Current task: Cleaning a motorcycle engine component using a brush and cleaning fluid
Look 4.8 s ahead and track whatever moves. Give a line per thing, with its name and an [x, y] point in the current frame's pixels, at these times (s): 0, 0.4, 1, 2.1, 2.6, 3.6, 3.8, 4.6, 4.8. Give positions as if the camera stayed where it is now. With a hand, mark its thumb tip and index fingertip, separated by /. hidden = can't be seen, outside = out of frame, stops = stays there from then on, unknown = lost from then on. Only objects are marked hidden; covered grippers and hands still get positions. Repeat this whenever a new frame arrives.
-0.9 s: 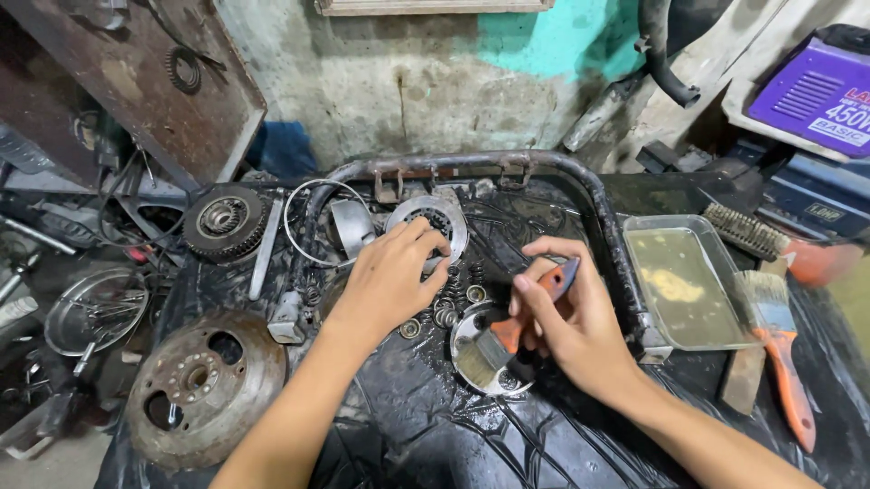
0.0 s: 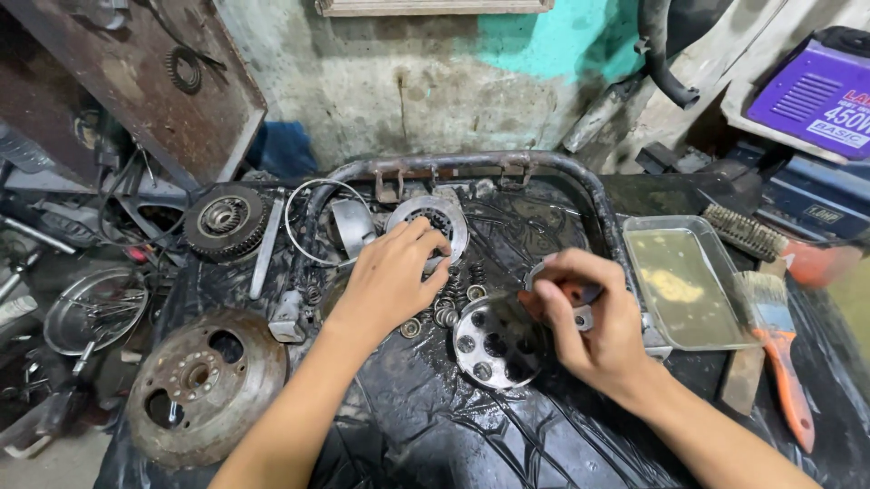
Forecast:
orange-handled paintbrush with dark bristles: [546, 297] [591, 344] [619, 324] [548, 340] [511, 311] [520, 312] [512, 319] [511, 320] [520, 314]
round silver clutch plate with holes: [498, 346] [495, 343] [494, 342] [487, 367] stops
right hand: [545, 286]/[554, 259] [561, 336]/[533, 331] [569, 384]/[547, 381] [611, 315]/[573, 324] [539, 254]/[534, 265] [551, 267]/[545, 267] [550, 276]/[544, 278] [553, 278]/[544, 281] [562, 272]/[555, 275]

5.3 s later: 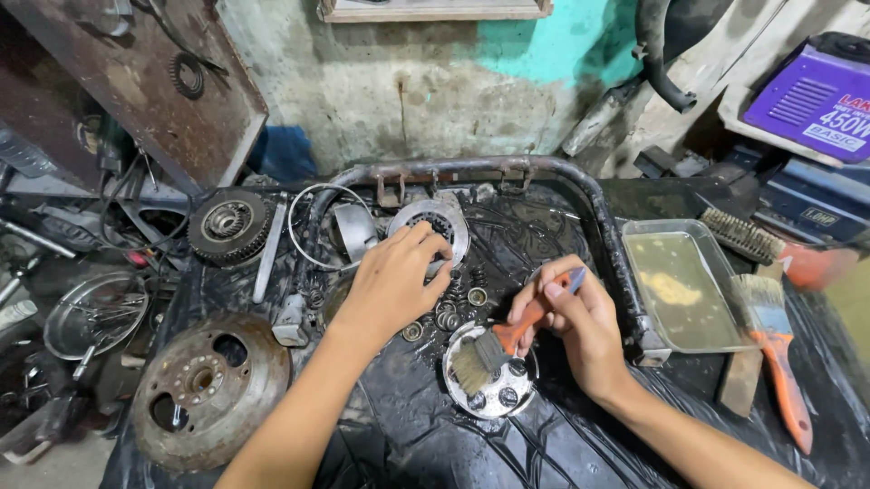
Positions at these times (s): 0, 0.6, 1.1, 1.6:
left hand: [446, 267]/[442, 261] [449, 263]/[442, 253] [453, 265]/[448, 232] [444, 262]/[443, 238]
right hand: [551, 283]/[541, 287] [553, 287]/[552, 294] [557, 282]/[556, 290] [562, 279]/[561, 286]

